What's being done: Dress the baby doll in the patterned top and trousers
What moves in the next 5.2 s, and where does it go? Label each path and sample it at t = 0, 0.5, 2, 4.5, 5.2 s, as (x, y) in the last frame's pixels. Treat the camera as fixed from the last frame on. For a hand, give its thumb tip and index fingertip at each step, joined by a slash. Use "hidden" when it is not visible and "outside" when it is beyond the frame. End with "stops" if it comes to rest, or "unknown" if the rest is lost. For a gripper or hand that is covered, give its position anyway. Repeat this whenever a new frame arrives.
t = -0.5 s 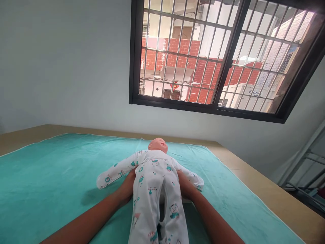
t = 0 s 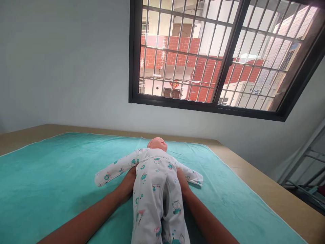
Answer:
white patterned trousers: (159, 192) (159, 191) (157, 184) (148, 202) (148, 202)
left hand: (149, 170)/(152, 162) (144, 170)/(146, 166) (151, 151)/(151, 158) (143, 201)/(148, 189) unknown

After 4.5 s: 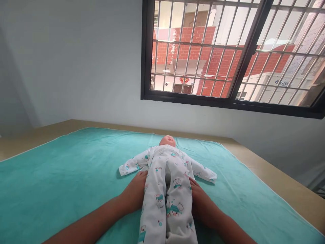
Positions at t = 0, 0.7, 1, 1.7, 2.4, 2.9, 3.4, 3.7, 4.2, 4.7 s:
white patterned top: (168, 150) (167, 153) (167, 153) (166, 154) (161, 155) (158, 158) (156, 159) (157, 157) (164, 162) (167, 167)
right hand: (178, 201)/(170, 193) (205, 189)/(199, 197) (208, 194)/(206, 202) (199, 173)/(201, 180) (165, 187)/(162, 185) (157, 151)/(162, 153) (161, 147)/(161, 148) (165, 141)/(163, 144) (176, 155)/(176, 158) (172, 148)/(177, 152)

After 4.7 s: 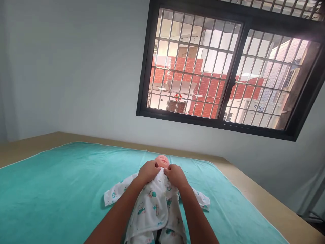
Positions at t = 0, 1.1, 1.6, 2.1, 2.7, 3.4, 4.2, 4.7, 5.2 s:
left hand: (162, 168)/(159, 170) (163, 165)/(160, 165) (165, 164)/(162, 165) (165, 166)/(162, 165) (163, 168)/(159, 163) (163, 171)/(164, 169) (162, 180)/(162, 181) (163, 174)/(161, 175) (167, 180)/(164, 179)
right hand: (165, 169)/(170, 174) (163, 167)/(163, 168) (161, 169)/(162, 171) (164, 169)/(164, 171) (162, 172)/(164, 170) (163, 171)/(163, 171) (164, 181)/(167, 183) (170, 183)/(167, 181) (168, 183)/(166, 179)

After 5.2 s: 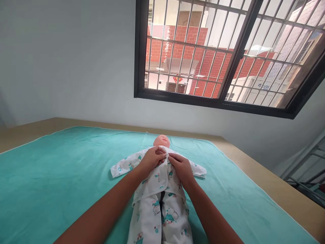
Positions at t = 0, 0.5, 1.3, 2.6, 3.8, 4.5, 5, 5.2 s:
right hand: (170, 157)/(167, 154) (170, 158)/(168, 154) (170, 160)/(167, 155) (170, 159)/(166, 157) (169, 161)/(166, 158) (168, 161)/(168, 162) stops

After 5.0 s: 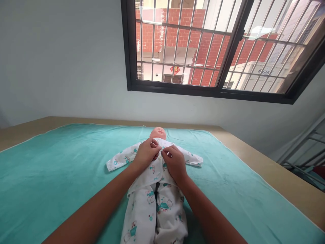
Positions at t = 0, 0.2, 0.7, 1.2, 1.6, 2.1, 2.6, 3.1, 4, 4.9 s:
left hand: (162, 148)/(159, 147) (162, 149)/(160, 147) (162, 149)/(159, 146) (161, 149)/(158, 146) (157, 149)/(157, 150) (157, 157)/(153, 161) (155, 155)/(152, 159) (156, 156)/(154, 156) (158, 161)/(158, 156) (154, 163)/(157, 158)
right hand: (165, 151)/(163, 154) (165, 151)/(162, 154) (164, 152)/(163, 154) (164, 149)/(163, 151) (164, 152)/(162, 152) (159, 163)/(160, 162) (161, 159)/(162, 163) (160, 158)/(159, 161) (158, 166)/(157, 162) (158, 162)/(159, 162)

